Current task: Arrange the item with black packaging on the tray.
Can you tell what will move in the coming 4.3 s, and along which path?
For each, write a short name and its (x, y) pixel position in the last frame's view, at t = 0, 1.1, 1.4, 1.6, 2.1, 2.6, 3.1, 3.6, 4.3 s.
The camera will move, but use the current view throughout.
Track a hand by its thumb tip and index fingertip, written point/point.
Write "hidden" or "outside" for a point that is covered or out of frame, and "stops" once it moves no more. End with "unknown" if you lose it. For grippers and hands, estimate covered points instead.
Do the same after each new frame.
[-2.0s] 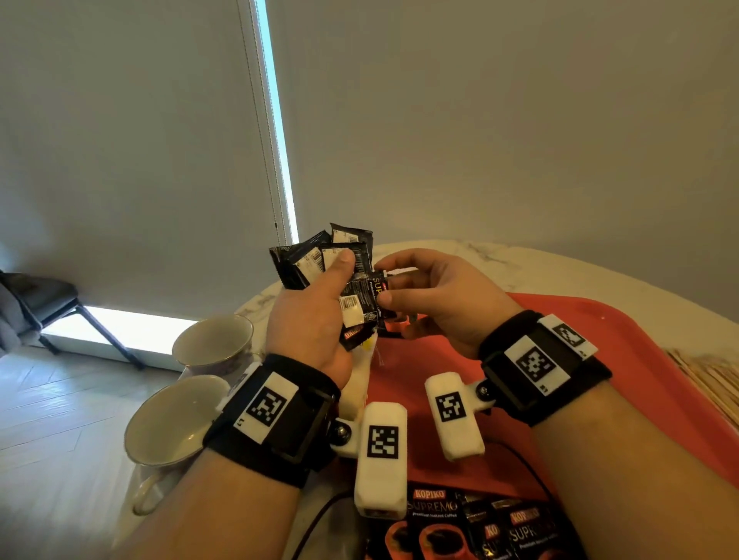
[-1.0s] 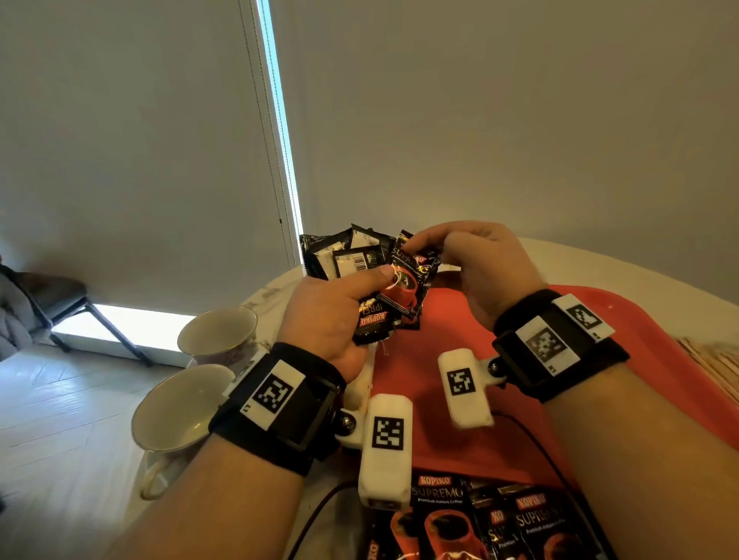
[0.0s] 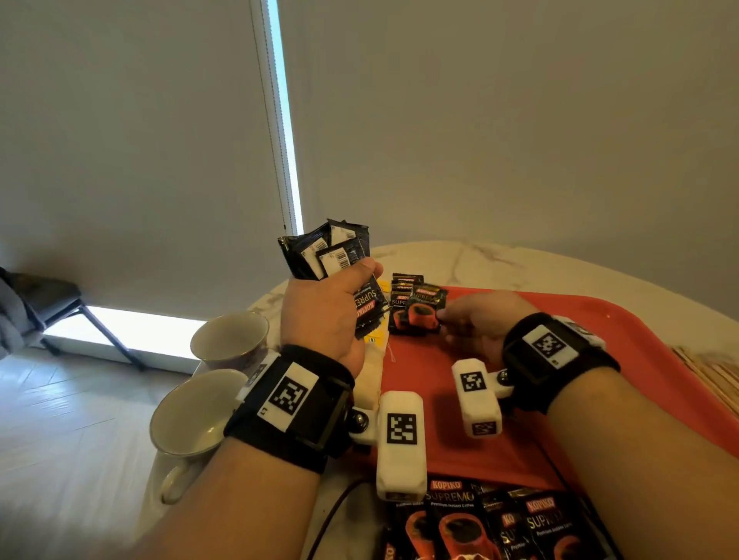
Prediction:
bunch of black coffee sachets: (330, 256) (352, 265) (351, 262) (337, 261) (348, 267) (365, 263) (347, 257) (332, 254) (340, 256)
black Kopiko coffee sachet: (425, 309) (410, 328) (410, 328) (410, 328) (410, 328) (410, 328) (410, 328) hidden hidden
black Kopiko coffee sachet: (351, 277) (367, 290) (376, 287) (384, 276) (415, 261) (423, 279) (413, 255) (413, 331) (406, 336)
left hand: (369, 262)/(366, 265) (385, 275)/(383, 276) (393, 258)/(384, 268) (388, 253)/(381, 261) (381, 241)/(386, 264) (412, 292)/(403, 266) (394, 267)/(386, 267) (357, 257)/(359, 258) (365, 260)/(369, 262)
right hand: (439, 320)/(439, 317) (429, 294)/(429, 297) (396, 320)/(409, 304) (410, 296)/(417, 287) (442, 265)/(443, 253) (447, 250)/(452, 230) (423, 271)/(430, 260) (431, 338)/(434, 334) (421, 332)/(428, 340)

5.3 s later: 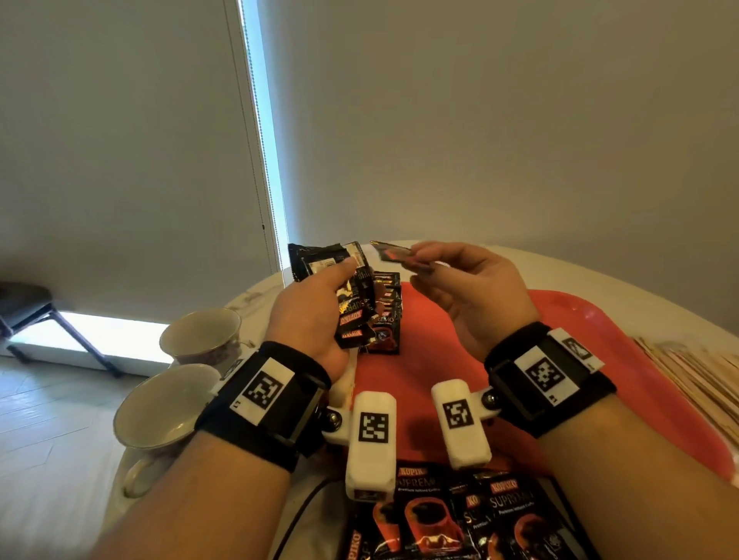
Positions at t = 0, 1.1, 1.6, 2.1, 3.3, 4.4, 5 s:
bunch of black coffee sachets: (336, 271) (348, 265) (320, 257) (314, 255) (321, 260) (347, 266) (337, 264)
black Kopiko coffee sachet: (400, 255) (405, 279) (415, 287) (384, 339) (379, 349) stops
black Kopiko coffee sachet: hidden hidden hidden hidden (372, 277) (403, 272) (396, 258)
left hand: (356, 264)/(360, 266) (388, 296)/(389, 274) (347, 262)/(343, 259) (343, 257)/(338, 256) (367, 262)/(364, 265) (391, 288)/(389, 280) (382, 280)/(376, 276)
right hand: (419, 275)/(421, 261) (424, 249)/(419, 261) (419, 295)/(426, 289) (400, 347)/(401, 346) (385, 293)/(389, 291) (423, 265)/(428, 231) (404, 277)/(411, 269)

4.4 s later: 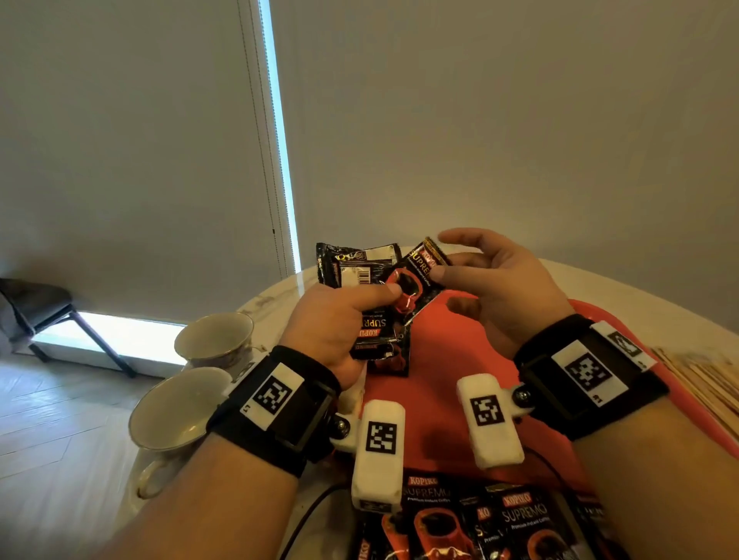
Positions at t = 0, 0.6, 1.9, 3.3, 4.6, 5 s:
bunch of black coffee sachets: (358, 272) (348, 271) (336, 267) (337, 269) (353, 272) (361, 269)
black Kopiko coffee sachet: (413, 279) (407, 265) (388, 362) stops
black Kopiko coffee sachet: hidden hidden hidden hidden (402, 287) (417, 285)
left hand: (401, 295)/(399, 287) (392, 286)/(387, 283) (352, 281)/(352, 272) (354, 285)/(354, 277) (398, 292)/(391, 285) (404, 305)/(399, 281)
right hand: (434, 272)/(439, 238) (415, 284)/(422, 276) (409, 359)/(414, 363) (432, 297)/(426, 304) (419, 294)/(410, 282) (436, 269)/(443, 267)

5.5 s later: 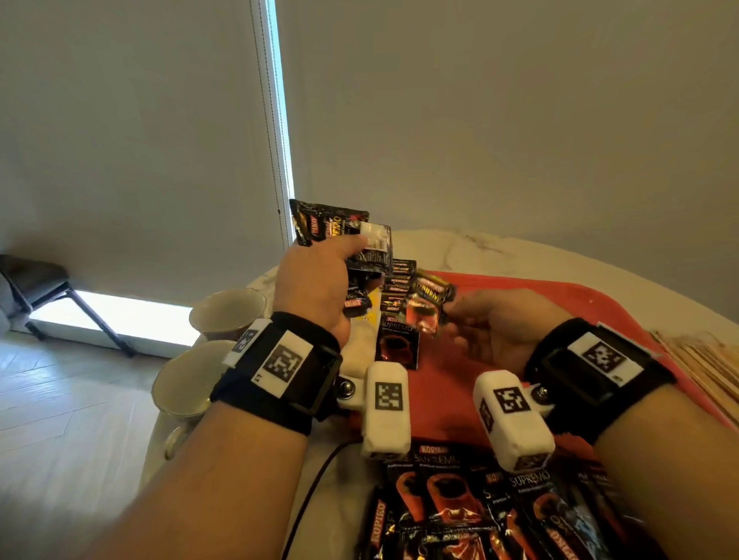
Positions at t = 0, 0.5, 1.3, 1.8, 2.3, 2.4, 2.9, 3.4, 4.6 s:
bunch of black coffee sachets: (341, 233) (339, 237) (356, 243) (348, 243) (364, 241) (373, 239) (378, 241) (361, 238) (347, 234)
black Kopiko coffee sachet: (427, 301) (396, 349) (400, 354) (400, 354) (400, 354) (400, 354) (400, 354) (400, 354) hidden
black Kopiko coffee sachet: (372, 248) (370, 249) (394, 260) (417, 255) (419, 241) (435, 242) (447, 262) (442, 255) (397, 352)
left hand: (363, 242)/(359, 241) (363, 242)/(359, 243) (383, 256)/(374, 257) (377, 238)/(385, 251) (407, 231)/(406, 248) (422, 257)/(410, 257) (429, 274)/(409, 260) (390, 255)/(388, 255) (374, 243)/(366, 248)
right hand: (446, 315)/(442, 313) (421, 354)/(423, 350) (427, 286)/(426, 300) (441, 263)/(461, 255) (425, 276)/(427, 269) (420, 276)/(421, 271) (452, 246)/(452, 241) (450, 264)/(452, 254) (418, 364)/(424, 360)

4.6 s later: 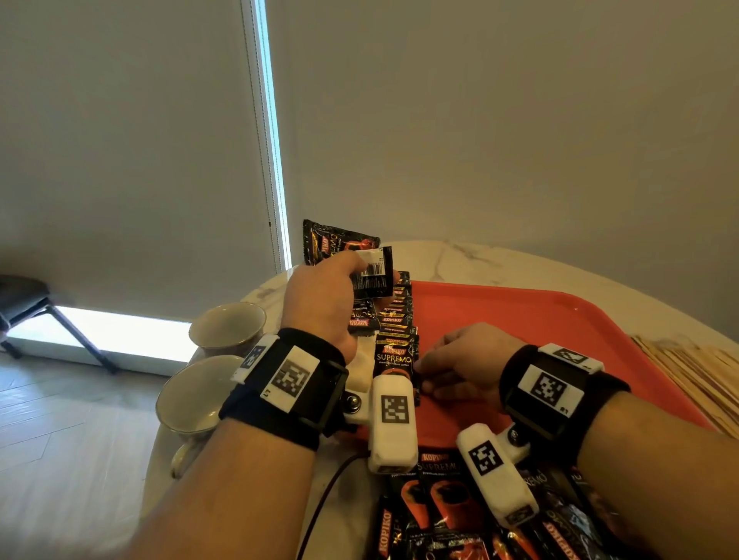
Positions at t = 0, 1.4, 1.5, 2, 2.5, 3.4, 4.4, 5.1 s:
bunch of black coffee sachets: (345, 248) (359, 256) (368, 259) (363, 252) (352, 254) hidden hidden hidden
black Kopiko coffee sachet: (372, 272) (416, 264) (423, 272) (431, 269) (403, 386) (401, 382) hidden hidden
black Kopiko coffee sachet: hidden hidden hidden hidden hidden (400, 284) (410, 389) (408, 396)
black Kopiko coffee sachet: hidden hidden hidden hidden hidden (374, 342) (351, 297) (350, 298)
left hand: (373, 257)/(363, 261) (406, 277)/(402, 270) (410, 290)/(405, 273) (389, 263)/(394, 267) (371, 249)/(374, 255) (423, 293)/(414, 281) (360, 240)/(363, 251) (361, 243)/(362, 252)
right hand: (416, 374)/(421, 369) (426, 289)/(420, 280) (438, 272)/(444, 252) (446, 284)/(454, 272) (429, 383)/(425, 380) (422, 299)/(420, 300) (422, 383)/(427, 385) (425, 383)/(427, 406)

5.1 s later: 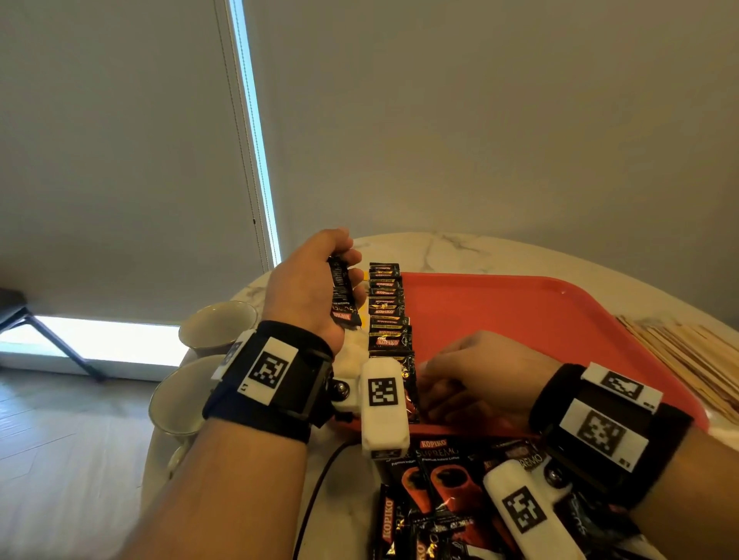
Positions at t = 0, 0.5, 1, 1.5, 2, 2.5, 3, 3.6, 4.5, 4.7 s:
black Kopiko coffee sachet: (342, 291) (346, 296) (348, 301) (373, 297) (384, 252) (401, 243) (430, 256) (416, 275) (453, 318) (453, 318)
left hand: (350, 236)/(352, 245) (351, 256)/(351, 253) (343, 276)/(341, 260) (360, 293)/(343, 267) (376, 279)/(372, 256) (400, 274)/(394, 268) (360, 256)/(356, 253) (353, 258)/(352, 256) (403, 451)/(379, 434) outside/(372, 531)
right hand: (420, 372)/(423, 394) (417, 313)/(409, 323) (421, 266)/(417, 282) (428, 262)/(416, 273) (409, 250)/(406, 247) (425, 223)/(412, 231) (441, 269)/(438, 260) (428, 284)/(430, 283) outside/(447, 456) outside/(422, 491)

